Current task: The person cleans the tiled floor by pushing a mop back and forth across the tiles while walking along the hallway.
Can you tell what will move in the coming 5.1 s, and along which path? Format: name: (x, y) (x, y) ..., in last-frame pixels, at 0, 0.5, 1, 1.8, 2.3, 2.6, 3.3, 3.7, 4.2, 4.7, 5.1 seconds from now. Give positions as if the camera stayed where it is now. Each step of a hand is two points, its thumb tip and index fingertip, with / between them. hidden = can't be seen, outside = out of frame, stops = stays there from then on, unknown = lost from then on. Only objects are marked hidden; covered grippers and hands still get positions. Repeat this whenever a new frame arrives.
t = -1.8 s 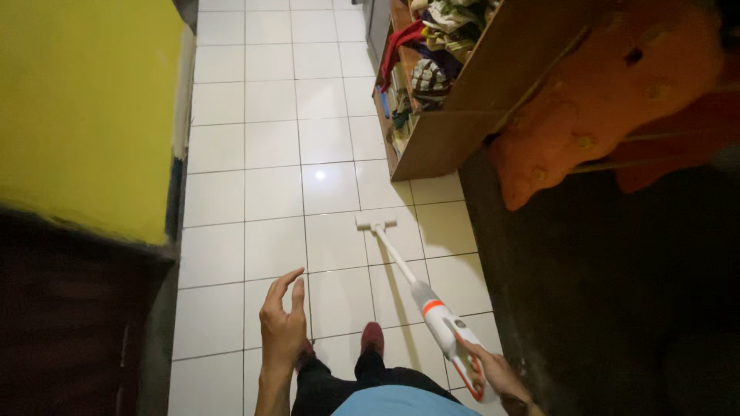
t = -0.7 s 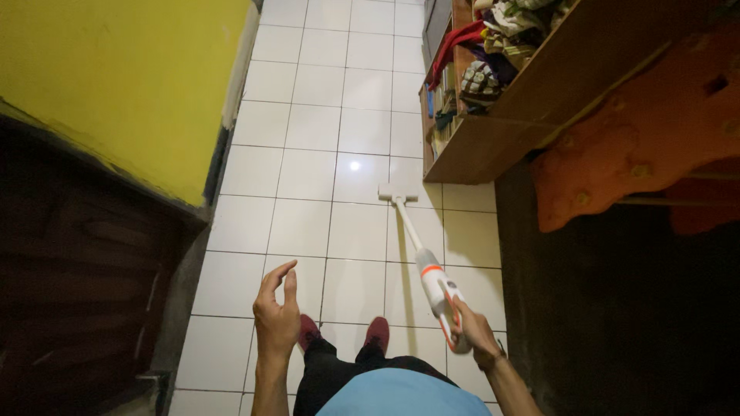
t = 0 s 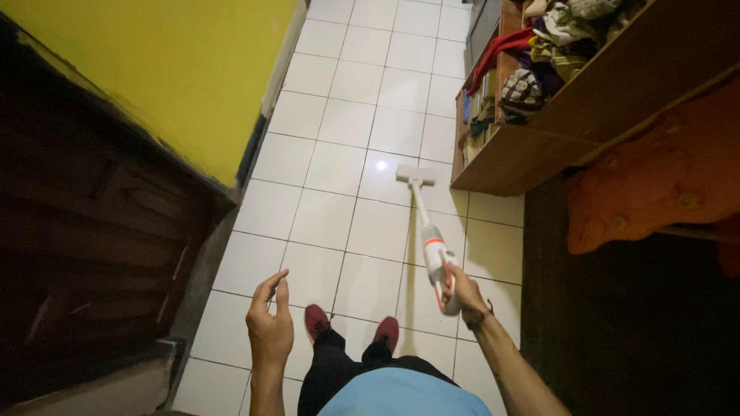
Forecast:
white and orange stick vacuum: (431, 235) (405, 247) (393, 233) (339, 272) (360, 204) (358, 174) (381, 284) (381, 271) (374, 198) (346, 229) (338, 285)
left hand: (280, 282)/(286, 272) (277, 286)/(283, 275) (234, 325)/(243, 314) (109, 338)/(127, 328) (122, 295)/(136, 287) (132, 234)/(146, 229) (135, 287)/(151, 279) (142, 281)/(159, 273) (185, 236)/(198, 232) (167, 263)/(182, 257) (132, 309)/(148, 300)
right hand: (450, 263)/(448, 281) (427, 278)/(419, 297) (412, 254)/(406, 270) (365, 305)/(359, 322) (382, 221)/(377, 230) (376, 190)/(372, 202) (415, 331)/(411, 349) (417, 311)/(411, 331) (396, 224)/(389, 237) (361, 258)/(356, 275) (367, 332)/(363, 354)

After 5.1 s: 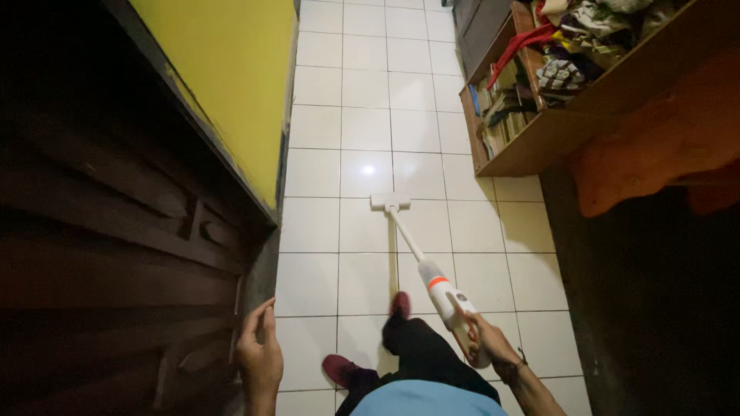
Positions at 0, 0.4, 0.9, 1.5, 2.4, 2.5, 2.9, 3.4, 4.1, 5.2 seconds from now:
white and orange stick vacuum: (430, 273) (411, 239) (382, 178) (377, 218) (385, 242) (384, 229) (377, 182) (374, 217) (371, 214) (329, 209)
left hand: (269, 309)/(274, 301) (246, 294)/(252, 287) (217, 262)/(225, 253) (219, 257)/(229, 251) (226, 263)/(236, 254) (226, 261)/(236, 252) (221, 265)/(227, 256) (225, 271)/(235, 262) (226, 255)/(235, 246) (226, 260)/(235, 251)
right hand: (471, 312)/(471, 334) (449, 267)/(448, 287) (408, 187)/(405, 200) (409, 238)/(406, 253) (426, 266)/(424, 283) (423, 250)/(420, 268) (403, 192)/(402, 206) (409, 233)/(404, 245) (406, 229)/(403, 246) (344, 220)/(341, 237)

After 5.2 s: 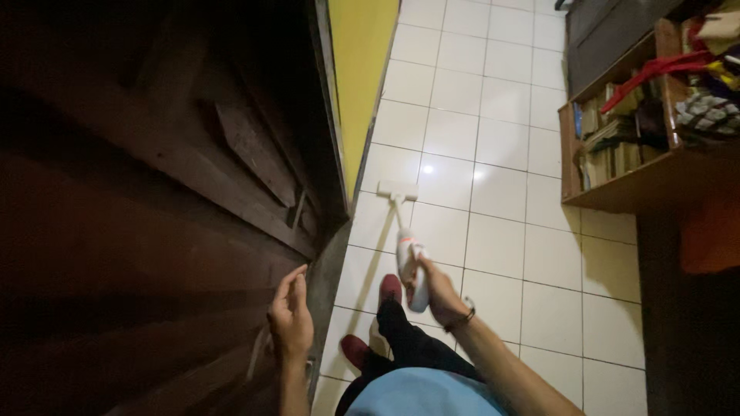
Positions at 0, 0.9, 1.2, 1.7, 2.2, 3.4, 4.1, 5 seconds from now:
white and orange stick vacuum: (406, 238) (408, 213) (417, 191) (396, 226) (388, 237) (393, 231) (413, 212) (391, 226)
left hand: (298, 276)/(306, 266) (295, 291)/(301, 281) (294, 289)/(301, 279) (296, 290)/(304, 280) (298, 286)/(306, 275) (277, 319)/(286, 306) (279, 311)/(287, 296) (280, 277)/(289, 267)
right hand: (421, 255)/(411, 271) (413, 225)/(402, 244) (422, 205)/(415, 221) (407, 240)/(400, 256) (391, 259)/(385, 277) (408, 242)/(401, 257) (426, 222)/(416, 238) (416, 244)/(410, 260)

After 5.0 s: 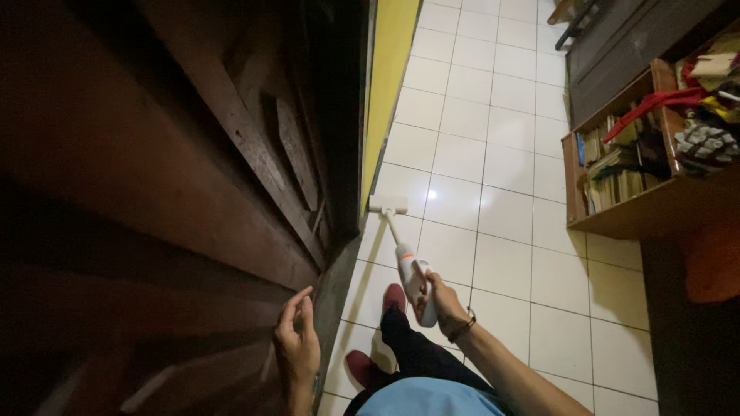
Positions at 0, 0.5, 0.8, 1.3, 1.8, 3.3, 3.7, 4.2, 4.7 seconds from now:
white and orange stick vacuum: (405, 254) (402, 243) (400, 220) (404, 169) (399, 179) (432, 179) (435, 216) (435, 178) (420, 198)
left hand: (303, 299)/(311, 290) (333, 271)/(339, 260) (394, 223)/(391, 206) (400, 137)/(398, 127) (360, 125)/(363, 117) (396, 95)/(388, 99) (390, 93)/(382, 99) (414, 116)/(395, 111) (406, 119)/(384, 113)
right hand: (431, 273)/(424, 289) (406, 268)/(396, 289) (402, 239)/(388, 258) (398, 184)/(387, 198) (397, 199)/(391, 211) (447, 200)/(441, 215) (462, 247)/(453, 270) (452, 194)/(442, 211) (438, 221)/(432, 239)

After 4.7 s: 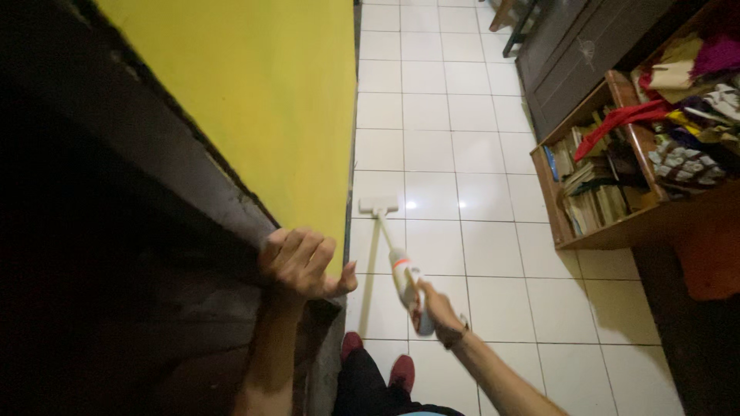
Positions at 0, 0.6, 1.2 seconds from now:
white and orange stick vacuum: (399, 258) (374, 233) (426, 245)
right hand: (421, 280)/(417, 299) (384, 255)/(376, 278) (464, 271)/(463, 291)

